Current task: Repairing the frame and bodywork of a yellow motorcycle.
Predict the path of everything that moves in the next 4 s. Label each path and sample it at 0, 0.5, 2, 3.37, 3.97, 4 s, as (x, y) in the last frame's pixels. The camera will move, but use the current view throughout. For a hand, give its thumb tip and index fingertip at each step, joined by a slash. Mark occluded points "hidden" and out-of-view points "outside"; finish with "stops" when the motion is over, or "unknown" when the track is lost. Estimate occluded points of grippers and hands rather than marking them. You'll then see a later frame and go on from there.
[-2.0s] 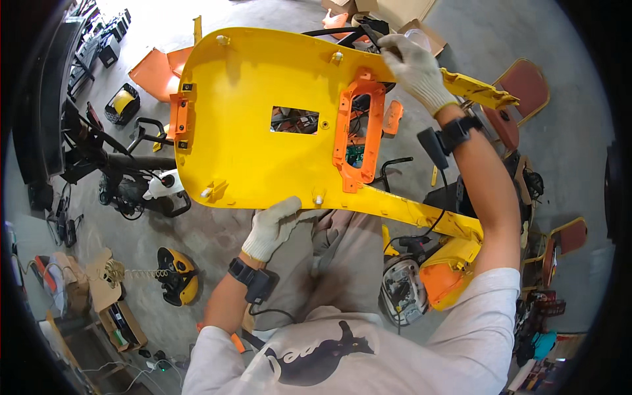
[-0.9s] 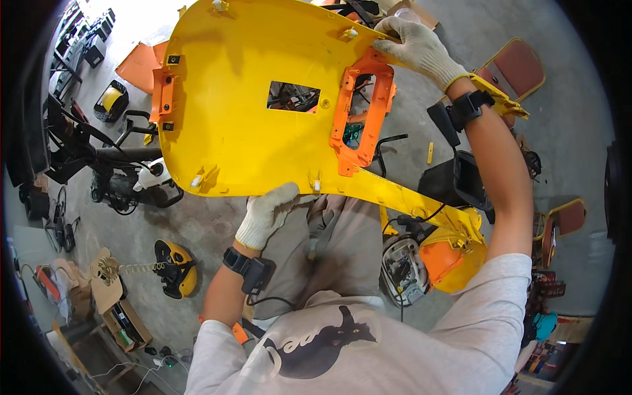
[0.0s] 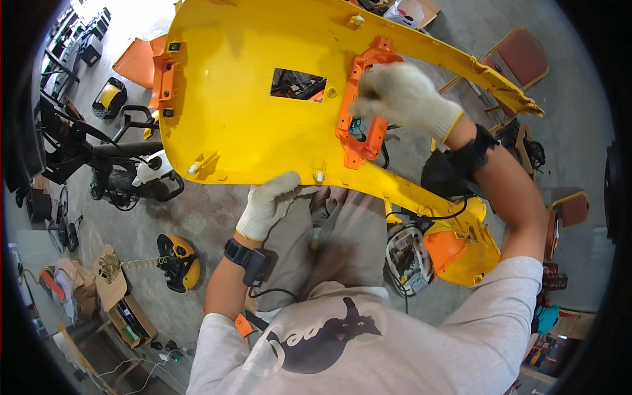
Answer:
yellow fairing panel with orange brackets: (279, 93) (288, 93) (279, 93) (269, 97) stops
left hand: (289, 178)/(296, 158) (291, 176)/(300, 160) (288, 168)/(299, 152) (234, 168)/(243, 144) (232, 164)/(238, 138) (230, 164)/(236, 138)
right hand: (360, 98)/(370, 90) (370, 83)/(384, 76) (352, 158)/(366, 143) (391, 267)/(394, 268) (394, 271)/(391, 272) (394, 271)/(391, 273)

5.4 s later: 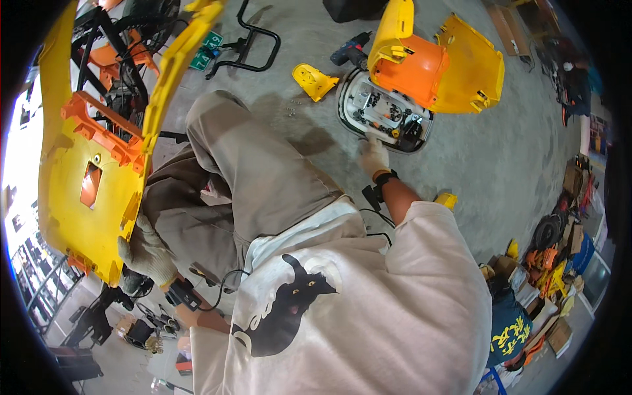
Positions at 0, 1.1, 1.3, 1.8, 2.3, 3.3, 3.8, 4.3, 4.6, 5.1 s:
right hand: (359, 151)/(362, 145) (356, 144)/(371, 134) (349, 147)/(360, 143) (355, 151)/(360, 141) (363, 137)/(366, 124) (352, 149)/(361, 130) (383, 136)/(386, 130) (408, 136)/(409, 131) (391, 147)/(391, 138) (403, 144)/(410, 132)

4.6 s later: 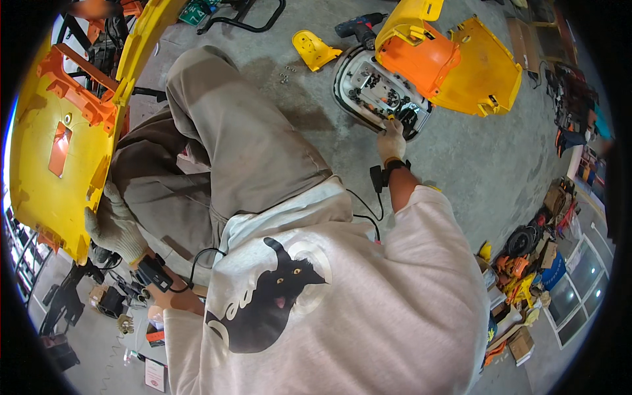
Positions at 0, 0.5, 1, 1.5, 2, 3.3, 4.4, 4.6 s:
yellow fairing panel with orange brackets: (63, 145) (61, 147) (63, 145) (64, 158) (62, 165) (67, 154) (70, 159) (71, 161)
left hand: (87, 212)/(79, 182) (87, 214)/(80, 185) (86, 212)/(82, 185) (91, 200)/(90, 173) (91, 201)/(92, 173) (93, 198)/(90, 173) (98, 203)/(93, 178) (100, 203)/(94, 177)
right hand: (383, 130)/(385, 122) (396, 129)/(405, 118) (393, 116)/(399, 125) (388, 115)/(396, 116) (388, 112)/(396, 110) (384, 111)/(397, 113) (295, 112)/(292, 120) (303, 113)/(295, 120)

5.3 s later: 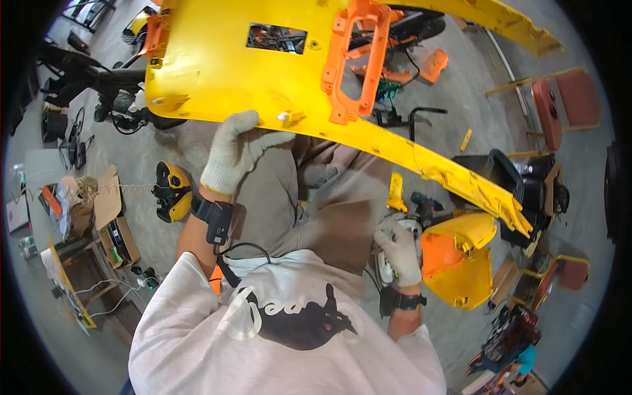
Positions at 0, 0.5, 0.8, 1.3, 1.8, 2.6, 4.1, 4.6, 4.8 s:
yellow fairing panel with orange brackets: (264, 49) (257, 47) (255, 45) (256, 46) (254, 50) (252, 43) stops
left hand: (252, 113)/(270, 98) (254, 115)/(273, 100) (256, 116)/(275, 101) (258, 117)/(278, 101) (262, 113)/(280, 97) (264, 117)/(279, 98) stops
right hand: (379, 234)/(377, 233) (390, 232)/(380, 226) (364, 240)/(357, 235) (372, 231)/(364, 225) (436, 187)/(430, 177) (343, 80)/(345, 79) (333, 79)/(337, 76) (329, 75)/(338, 71) (349, 49)/(348, 43)

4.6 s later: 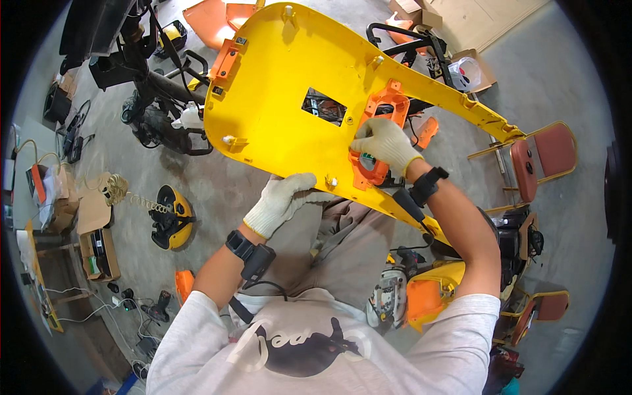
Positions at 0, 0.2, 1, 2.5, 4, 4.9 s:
right hand: (359, 144)/(364, 141) (379, 125)/(376, 119) (385, 108)/(379, 108) (376, 108)/(376, 104) (375, 110)/(381, 109) (374, 110)/(382, 109)

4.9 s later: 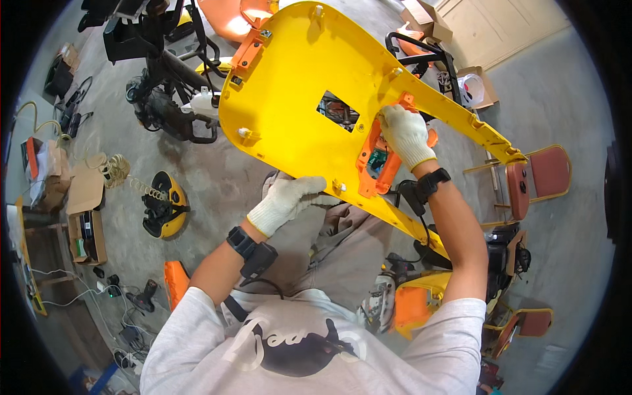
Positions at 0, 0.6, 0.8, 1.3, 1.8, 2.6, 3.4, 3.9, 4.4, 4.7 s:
yellow fairing panel with orange brackets: (322, 109) (324, 109) (323, 108) (328, 108) (331, 111) (325, 109) (331, 110) (347, 124) (353, 121) (347, 108)
left hand: (320, 180)/(327, 161) (318, 181)/(326, 163) (317, 181)/(325, 164) (314, 181)/(322, 164) (315, 183)/(324, 167) (318, 182)/(328, 164) (310, 174)/(322, 165) (316, 179)/(325, 169) (309, 160)/(323, 148) (292, 147)/(306, 133)
right hand: (381, 119)/(388, 118) (386, 125)/(387, 119) (385, 125)/(386, 120) (383, 121)/(384, 118) (382, 128)/(384, 126) (382, 120)/(387, 120) (404, 112)/(396, 112) (343, 282)/(354, 278) (366, 291)/(362, 294) (329, 296)/(327, 299)

